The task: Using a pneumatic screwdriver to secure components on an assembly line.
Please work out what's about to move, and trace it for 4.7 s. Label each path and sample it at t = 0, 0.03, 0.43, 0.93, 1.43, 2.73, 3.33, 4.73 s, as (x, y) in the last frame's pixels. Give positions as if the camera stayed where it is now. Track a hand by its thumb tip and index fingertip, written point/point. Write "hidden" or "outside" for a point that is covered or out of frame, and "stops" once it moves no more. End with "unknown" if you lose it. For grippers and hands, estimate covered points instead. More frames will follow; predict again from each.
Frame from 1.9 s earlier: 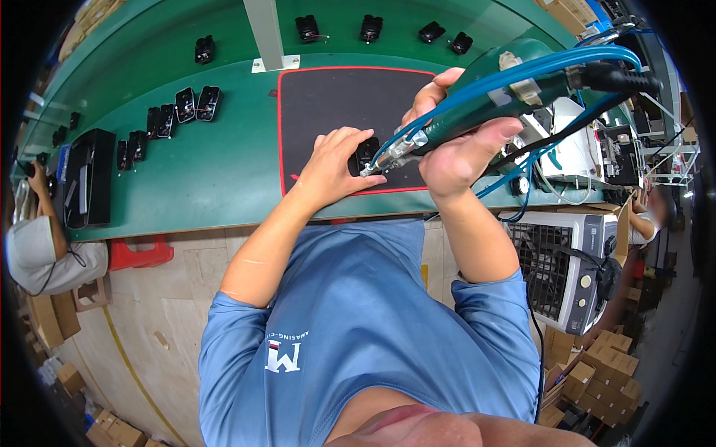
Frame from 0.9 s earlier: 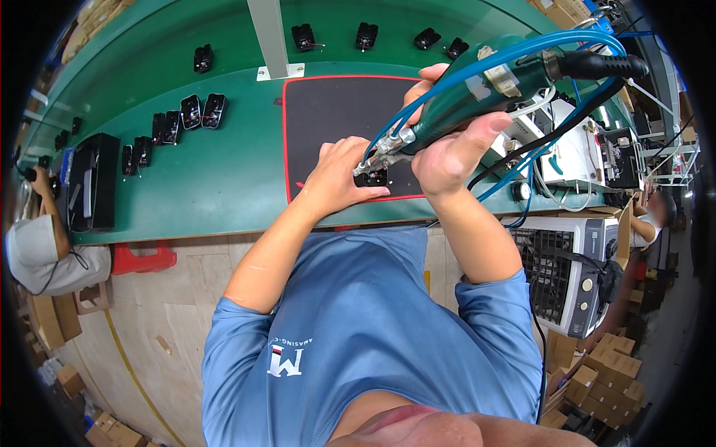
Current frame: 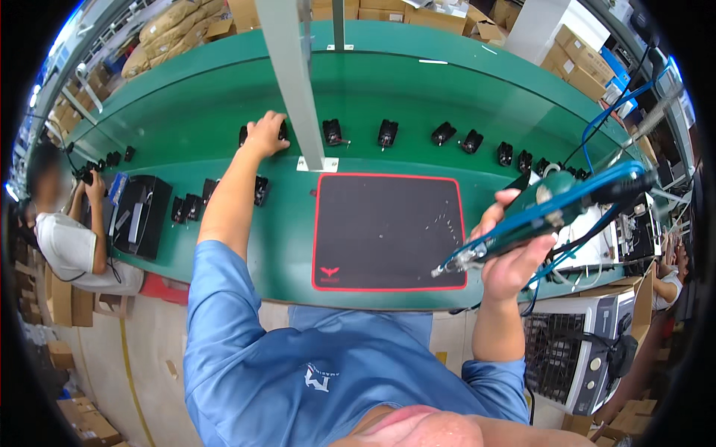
green pneumatic screwdriver: (528, 220) (533, 218) (550, 216) (552, 223) (516, 187) (484, 216) (496, 208) (486, 211)
black plastic housing: (332, 132) (332, 132) (332, 132) (351, 125) (393, 241) (396, 250) stops
left hand: (289, 146)/(288, 116) (288, 146)/(287, 117) (339, 187)/(341, 177) (343, 144)/(359, 128) (400, 258)/(402, 215) (408, 274)/(410, 229) stops
right hand: (562, 242)/(509, 192) (558, 245)/(506, 196) (570, 245)/(511, 202) (569, 252)/(512, 205) (561, 206)/(487, 143) (525, 237)/(455, 184) (555, 233)/(472, 163) (541, 233)/(462, 168)

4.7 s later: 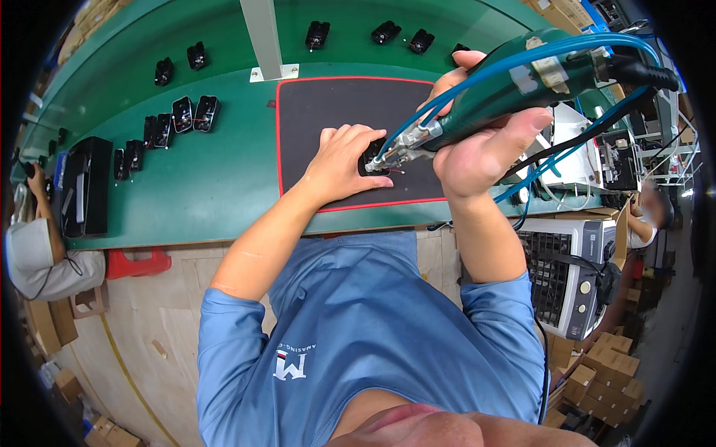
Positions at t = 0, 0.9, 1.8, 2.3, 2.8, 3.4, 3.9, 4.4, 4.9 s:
green pneumatic screwdriver: (496, 94) (487, 94) (487, 96) (550, 82) (479, 86) (471, 78) (601, 93) stops
black plastic housing: (374, 159) (372, 160) (371, 158) (371, 156) (373, 163) (371, 160) (364, 137) (379, 151) (384, 157)
left hand: (387, 189)/(382, 133) (388, 188)/(377, 148) (385, 187)/(366, 165) (384, 185)/(367, 161) (386, 188)/(375, 143) (381, 184)/(374, 140) (377, 165)/(368, 93) (379, 166)/(383, 101) (374, 169)/(391, 114)
right hand: (565, 125)/(453, 51) (547, 123)/(447, 60) (543, 122)/(447, 59) (627, 130)/(525, 36) (540, 115)/(431, 52) (509, 90)/(432, 45) (574, 169)/(633, 167) (391, 192)/(386, 167) (388, 191)/(384, 169)

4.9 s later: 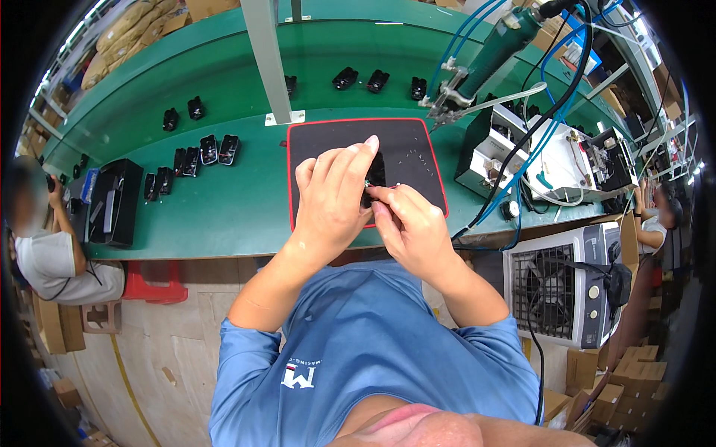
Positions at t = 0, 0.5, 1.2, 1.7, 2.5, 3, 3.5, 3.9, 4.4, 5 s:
black plastic housing: (374, 179) (364, 173) (367, 172) (370, 173) (297, 131) (223, 100) (220, 99) (204, 100) stops
left hand: (369, 192)/(373, 141) (364, 195)/(365, 141) (364, 196)/(366, 139) (366, 201)/(378, 142) (322, 171)/(312, 120) (235, 117)/(232, 88) (239, 115)/(244, 101) (238, 117)/(235, 108) (245, 110)/(239, 104) (237, 108)/(254, 77)
right hand: (379, 208)/(375, 189) (375, 210)/(372, 198) (375, 208)/(370, 191) (376, 208)/(374, 197) (386, 184)/(389, 171) (385, 238)/(384, 229) (419, 249)/(421, 242) (408, 251)/(408, 242) (412, 260)/(413, 251) (414, 265)/(413, 255)

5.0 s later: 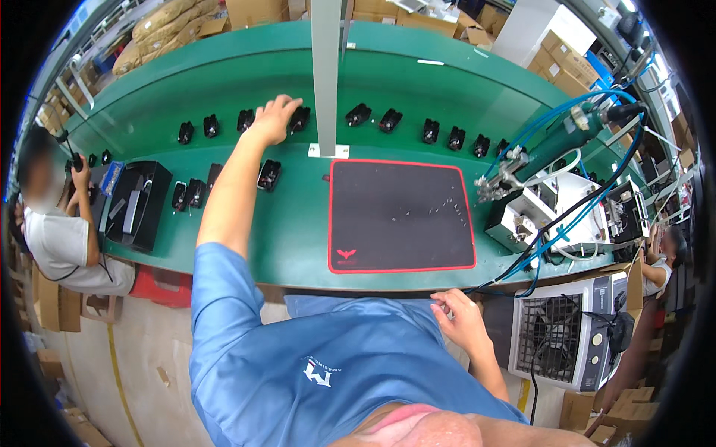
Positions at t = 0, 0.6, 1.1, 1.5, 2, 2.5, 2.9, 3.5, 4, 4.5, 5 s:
green pneumatic screwdriver: (556, 145) (556, 145) (533, 163) (502, 194) (520, 173) (513, 180) (523, 179) (519, 181) (503, 198) stops
black plastic housing: (299, 118) (287, 110) (412, 241) (414, 240) (413, 244) (409, 239) stops
left hand: (277, 130)/(297, 102) (298, 122)/(289, 87) (413, 265)/(421, 222) (418, 266)/(425, 222) (406, 261)/(429, 224) (411, 248)/(411, 236) (410, 244)/(413, 239) (396, 259)/(424, 212) (414, 265)/(421, 220) stops
right hand: (435, 308)/(436, 298) (533, 225)/(573, 206) (578, 147)/(527, 114) (566, 206)/(498, 150) (578, 188)/(515, 138) (568, 188)/(492, 142) (574, 190)/(496, 140) (567, 196)/(493, 145) (548, 221)/(478, 168) (549, 222)/(479, 166) (549, 223)/(476, 171)

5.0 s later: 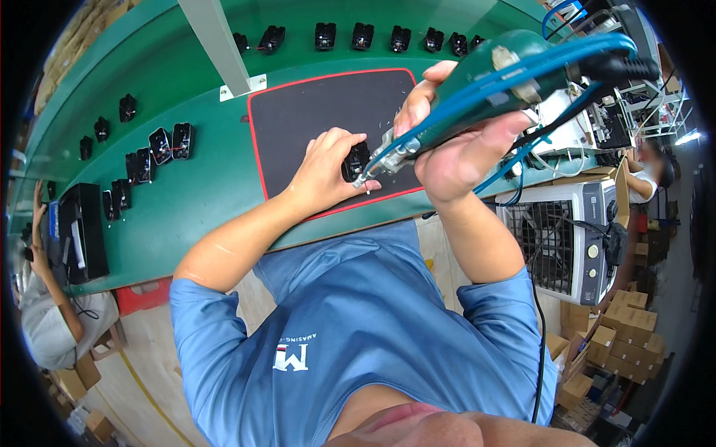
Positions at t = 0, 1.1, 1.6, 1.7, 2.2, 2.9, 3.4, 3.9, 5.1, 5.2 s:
green pneumatic screwdriver: (475, 98) (457, 87) (564, 106) (541, 109) (560, 144) (529, 92) (506, 97) (497, 99) (512, 96) (514, 94)
black plastic housing: (356, 162) (356, 169) (169, 87) (169, 77) (163, 82) (145, 97) stops
black plastic housing: (239, 42) (239, 42) (239, 42) (239, 42) (239, 42) (311, 143) (364, 169) stops
left hand: (373, 191)/(363, 136) (376, 194)/(368, 142) (192, 98)/(179, 55) (181, 91)/(178, 52) (198, 73)/(221, 28) (325, 170)/(329, 106) (375, 194)/(373, 142) (378, 193)/(375, 142) (367, 186)/(370, 178) (366, 184)/(368, 178)
right hand: (547, 132)/(421, 63) (523, 122)/(395, 63) (630, 124)/(543, 42) (599, 123)/(517, 59) (598, 159)/(534, 106) (595, 124)/(483, 41) (574, 128)/(441, 53) (568, 137)/(452, 55) (583, 134)/(460, 46) (586, 132)/(464, 45)

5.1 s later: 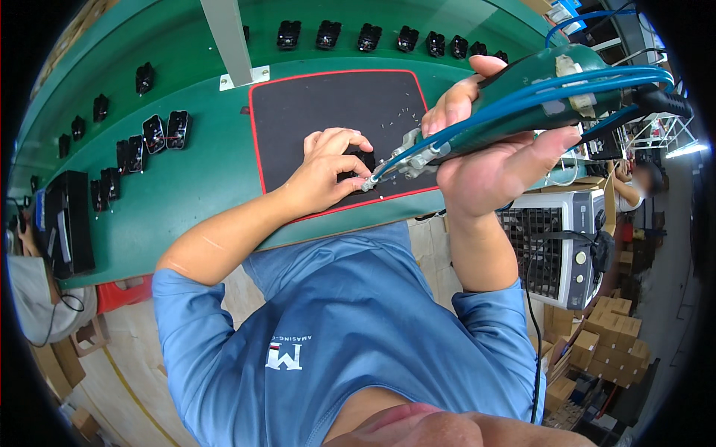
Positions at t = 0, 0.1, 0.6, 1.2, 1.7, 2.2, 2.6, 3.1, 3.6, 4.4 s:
green pneumatic screwdriver: (520, 107) (522, 106) (520, 105) (512, 112) (509, 115) (498, 114) (520, 86) (485, 98) (589, 106) (548, 136)
black plastic housing: (358, 167) (358, 166) (358, 167) (364, 170) (363, 172) (363, 170) (364, 174) (365, 176) (312, 120) (158, 70)
left hand: (361, 187)/(364, 180) (360, 185)/(363, 179) (359, 185)/(362, 181) (369, 198)/(375, 142) (372, 199)/(374, 144) (374, 198)/(373, 143) (371, 199)/(374, 145) (374, 199)/(376, 146) (312, 143)/(328, 79) (202, 76)/(213, 37)
right hand: (586, 149)/(472, 54) (588, 148)/(476, 53) (587, 151)/(473, 54) (573, 155)/(470, 67) (570, 156)/(468, 68) (562, 152)/(459, 71) (596, 140)/(464, 37) (549, 132)/(427, 61) (668, 156)/(580, 35) (585, 156)/(517, 99)

